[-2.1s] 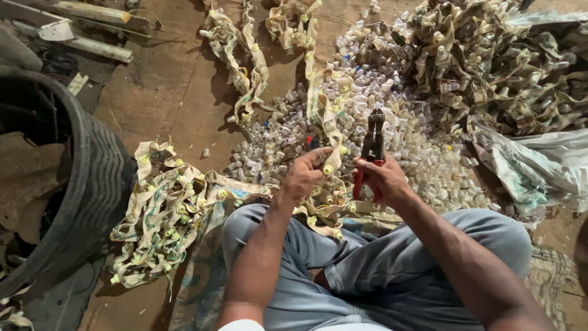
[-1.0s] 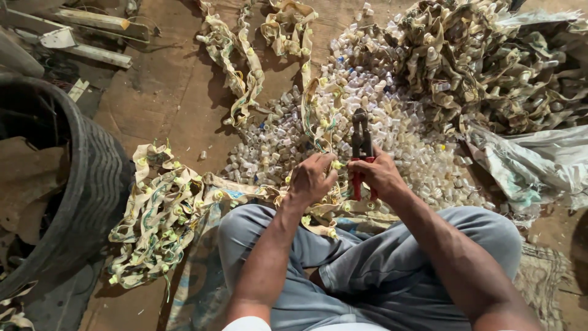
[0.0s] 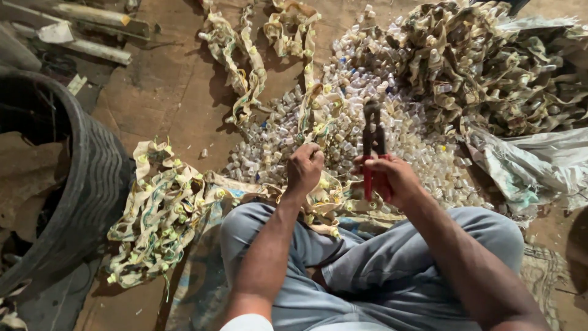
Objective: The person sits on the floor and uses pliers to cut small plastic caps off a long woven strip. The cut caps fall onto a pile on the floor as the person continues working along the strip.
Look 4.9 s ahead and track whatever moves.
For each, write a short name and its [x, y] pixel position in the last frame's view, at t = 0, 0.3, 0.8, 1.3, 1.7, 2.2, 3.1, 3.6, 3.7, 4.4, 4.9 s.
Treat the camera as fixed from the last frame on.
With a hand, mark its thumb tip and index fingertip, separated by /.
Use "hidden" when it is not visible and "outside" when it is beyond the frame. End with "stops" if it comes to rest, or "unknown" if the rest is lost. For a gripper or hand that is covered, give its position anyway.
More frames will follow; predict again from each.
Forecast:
red-handled pliers: [373, 149] [362, 164] [349, 164] [344, 170] [344, 169] [346, 171] [353, 164] [356, 160] [352, 164] [338, 175] [341, 169]
left hand: [316, 154]/[317, 150] [316, 151]/[315, 146] [313, 147]/[312, 142] [315, 147]/[313, 142] [320, 151]/[318, 144] [316, 148]/[316, 143] [301, 151]/[297, 144] [320, 149]/[319, 148] [313, 147]/[312, 149] [306, 148]/[303, 135] [314, 149]/[310, 135]
right hand: [370, 164]/[362, 162] [350, 181]/[350, 187] [356, 191]/[351, 186] [357, 195]/[346, 174] [357, 194]/[346, 172] [344, 184]/[349, 193] [351, 177]/[349, 177] [352, 177]/[350, 171] [352, 181]/[349, 177] [348, 193]/[338, 182] [351, 196]/[339, 168]

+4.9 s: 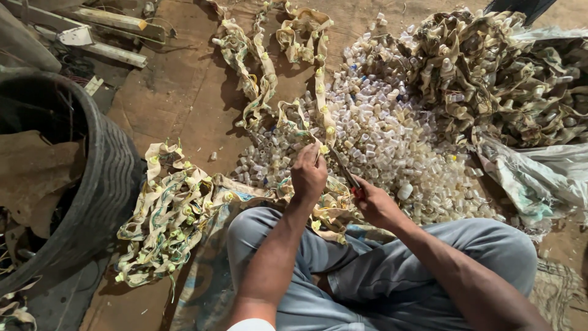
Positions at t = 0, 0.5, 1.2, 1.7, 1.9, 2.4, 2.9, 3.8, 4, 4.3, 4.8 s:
red-handled pliers: [346, 175] [346, 175] [357, 169] [355, 174] [361, 173] [380, 150] [381, 151] [391, 160] [394, 160] [394, 165] [398, 165]
long woven strip with yellow caps: [323, 147] [326, 144] [322, 144] [323, 146] [325, 146] [345, 161] [334, 155] [345, 172] [345, 173] [341, 175] [330, 136]
left hand: [320, 154]/[316, 140] [323, 156]/[323, 143] [316, 153]/[312, 140] [310, 145]/[306, 143] [308, 154]/[315, 141] [331, 183]/[347, 171] [355, 185]/[360, 163] [358, 184]/[355, 171] [360, 184]/[352, 170] [343, 175]/[343, 171] [326, 127]/[326, 119]
right hand: [356, 202]/[345, 174] [357, 202]/[351, 179] [353, 187]/[361, 198] [352, 189]/[352, 192] [354, 182]/[352, 187] [363, 163]/[367, 162] [363, 176]/[370, 160] [367, 176]/[378, 166] [371, 175]/[384, 166] [382, 171]/[385, 169] [389, 175]/[392, 168]

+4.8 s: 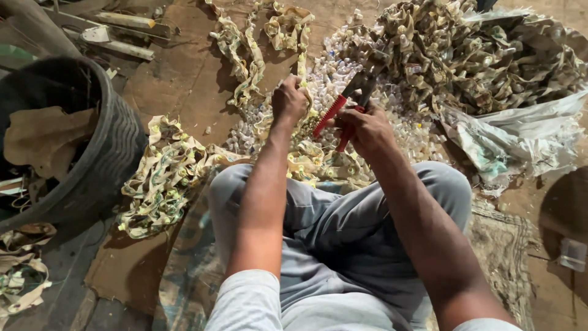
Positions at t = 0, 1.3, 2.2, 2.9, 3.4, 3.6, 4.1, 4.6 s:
red-handled pliers: [352, 101] [326, 129] [321, 131] [331, 130] [331, 130] [336, 132] [330, 114] [313, 127]
long woven strip with yellow caps: [304, 96] [300, 96] [298, 95] [302, 97] [301, 99] [299, 103] [303, 100] [298, 115]
left hand: [300, 87]/[300, 81] [303, 110]/[299, 101] [304, 109]/[305, 110] [302, 114]/[301, 105] [298, 110]/[292, 95] [296, 110]/[291, 99] [322, 123]/[319, 108] [299, 118]/[298, 121]
right hand: [345, 109]/[348, 106] [330, 150]/[325, 142] [324, 149]/[323, 148] [324, 139]/[329, 149] [324, 136]/[328, 145] [331, 134]/[333, 143] [320, 129]/[325, 122] [314, 143]/[311, 130]

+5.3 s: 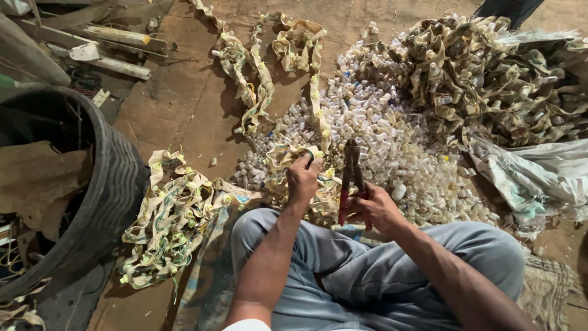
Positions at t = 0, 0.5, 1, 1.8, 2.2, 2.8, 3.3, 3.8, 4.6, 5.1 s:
red-handled pliers: [353, 180] [354, 187] [362, 180] [348, 179] [346, 184] [349, 196] [347, 188] [347, 182] stops
left hand: [319, 158]/[317, 158] [307, 152]/[317, 155] [305, 152]/[312, 156] [316, 155]/[320, 165] stops
right hand: [351, 198]/[348, 193] [359, 203]/[351, 184] [368, 196]/[362, 177] [369, 199]/[363, 172] [354, 209]/[348, 205] [357, 216]/[338, 205] [354, 209]/[345, 199] [356, 211]/[348, 201] [359, 196]/[360, 172] [356, 199]/[351, 173]

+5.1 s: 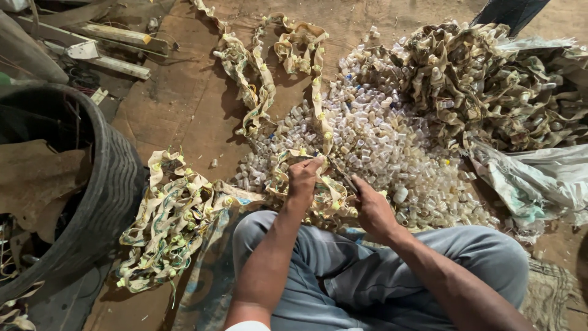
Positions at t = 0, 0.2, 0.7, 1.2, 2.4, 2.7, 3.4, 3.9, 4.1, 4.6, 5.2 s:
red-handled pliers: [347, 181] [347, 183] [347, 183] [361, 184] [389, 162] [385, 154] [375, 159] [381, 163] [379, 168] [375, 174] [374, 173]
long woven strip with yellow caps: [322, 157] [323, 158] [323, 159] [320, 155] [330, 157] [343, 165] [342, 168] [346, 168] [331, 162] [322, 156] [321, 157]
left hand: [321, 155]/[321, 167] [320, 159]/[320, 161] [323, 153]/[325, 153] [318, 159]/[319, 159] [334, 176]/[333, 175] [347, 196]/[340, 195] [349, 171]/[348, 179] [356, 178]/[354, 173] [341, 168]/[339, 165] [328, 157]/[325, 158] [327, 156]/[329, 158]
right hand: [359, 201]/[354, 175] [351, 204]/[348, 178] [344, 198]/[350, 206] [353, 188]/[356, 199] [379, 175]/[372, 169] [367, 175]/[372, 162] [363, 177]/[365, 171] [370, 171]/[369, 171] [370, 173]/[371, 176] [369, 188]/[370, 185] [372, 194]/[364, 181]

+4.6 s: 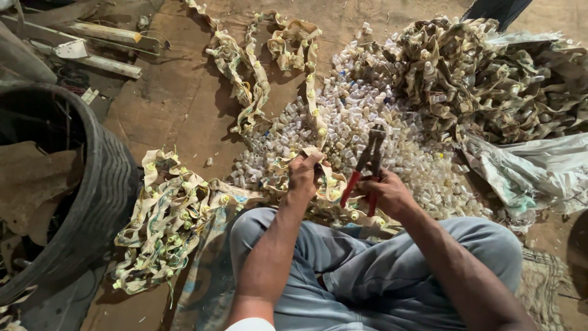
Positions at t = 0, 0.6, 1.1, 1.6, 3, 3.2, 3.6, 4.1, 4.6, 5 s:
red-handled pliers: [367, 168] [366, 168] [353, 173] [350, 172] [361, 173] [369, 165] [377, 159] [375, 152] [367, 178] [364, 171]
long woven strip with yellow caps: [314, 153] [314, 153] [316, 152] [317, 150] [308, 152] [323, 154] [343, 168] [334, 165] [316, 153] [312, 152]
left hand: [320, 153]/[318, 155] [319, 153]/[322, 154] [321, 152]/[325, 153] [322, 155]/[323, 157] [309, 157]/[317, 150] [325, 171]/[337, 169] [345, 187]/[346, 192] [349, 173]/[343, 177] [322, 156]/[322, 153] [316, 151]/[308, 155]
right hand: [362, 183]/[363, 179] [365, 188]/[357, 176] [371, 196]/[360, 165] [368, 196]/[358, 166] [357, 184]/[358, 188] [365, 175]/[360, 170] [363, 176]/[367, 167] [362, 174]/[366, 162] [360, 183]/[362, 183] [359, 184]/[358, 177]

